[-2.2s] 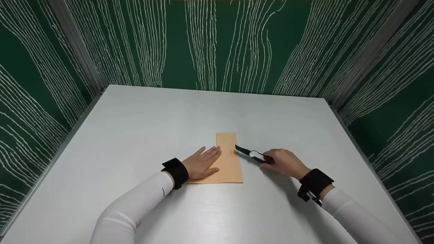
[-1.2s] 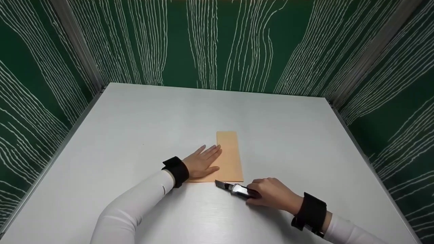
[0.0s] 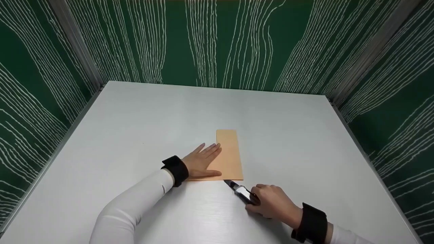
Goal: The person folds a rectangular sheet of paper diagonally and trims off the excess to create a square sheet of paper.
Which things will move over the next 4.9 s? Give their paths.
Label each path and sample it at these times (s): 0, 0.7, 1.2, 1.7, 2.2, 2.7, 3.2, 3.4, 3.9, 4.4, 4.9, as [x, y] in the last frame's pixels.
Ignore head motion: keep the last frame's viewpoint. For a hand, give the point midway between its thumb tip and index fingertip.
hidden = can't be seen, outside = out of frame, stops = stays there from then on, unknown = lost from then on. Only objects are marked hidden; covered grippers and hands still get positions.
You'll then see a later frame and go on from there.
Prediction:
black and silver utility knife: [245, 195] [253, 197] [253, 197] [253, 196] [254, 198] [253, 198] [253, 198] [254, 199] [255, 197] [256, 193] [255, 188]
right hand: [260, 202] [266, 205] [264, 205] [262, 201] [262, 202] [261, 202] [262, 202] [262, 202] [264, 200] [267, 195] [265, 190]

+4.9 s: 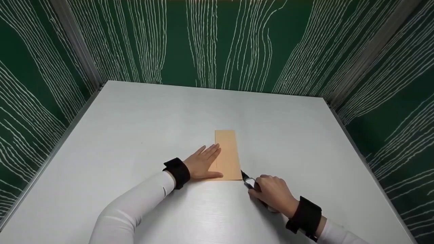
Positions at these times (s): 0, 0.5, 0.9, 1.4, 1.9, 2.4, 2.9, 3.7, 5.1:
black and silver utility knife: [254, 188] [253, 182] [253, 174] [251, 167] [251, 167] [251, 167] [251, 167] [252, 169] [250, 171]
right hand: [264, 190] [263, 184] [261, 177] [260, 170] [260, 170] [260, 170] [260, 170] [260, 172] [257, 173]

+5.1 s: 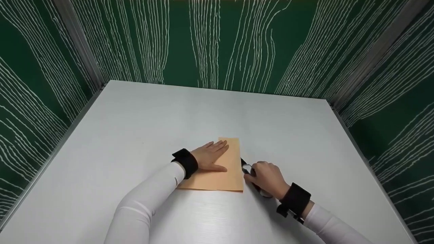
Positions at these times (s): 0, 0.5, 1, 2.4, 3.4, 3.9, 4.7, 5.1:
black and silver utility knife: [252, 173] [251, 167] [250, 159] [247, 149] [247, 149] [259, 147] [273, 152] [295, 156]
right hand: [259, 176] [258, 170] [258, 162] [255, 152] [254, 152] [267, 150] [280, 154] [302, 158]

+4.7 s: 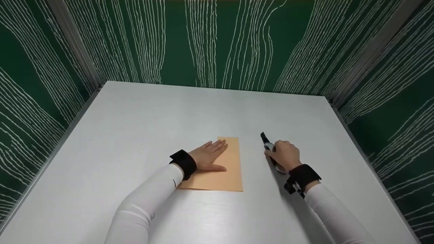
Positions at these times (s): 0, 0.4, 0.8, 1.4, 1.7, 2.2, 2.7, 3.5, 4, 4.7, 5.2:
black and silver utility knife: [272, 151] [295, 154] [308, 156] [307, 157] [306, 158] [308, 161] stops
right hand: [280, 153] [302, 156] [314, 157] [314, 157] [312, 154] [267, 154] [236, 168] [234, 169] unknown

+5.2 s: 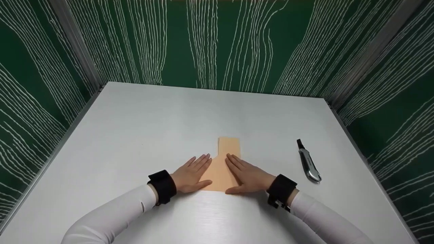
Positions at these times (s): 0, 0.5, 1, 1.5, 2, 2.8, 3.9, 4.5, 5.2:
orange rectangular paper strip: [230, 164] [230, 164] [235, 165] [240, 165] [256, 167] [267, 167] stops

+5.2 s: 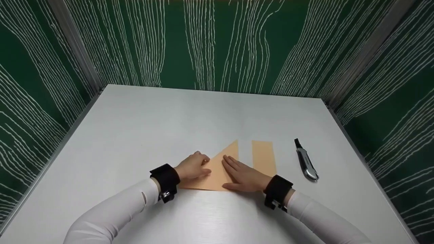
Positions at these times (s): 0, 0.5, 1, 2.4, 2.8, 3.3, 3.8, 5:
left hand: [218, 165] [215, 164] [214, 165] [209, 177] [210, 178] [210, 179] [208, 176] [219, 154]

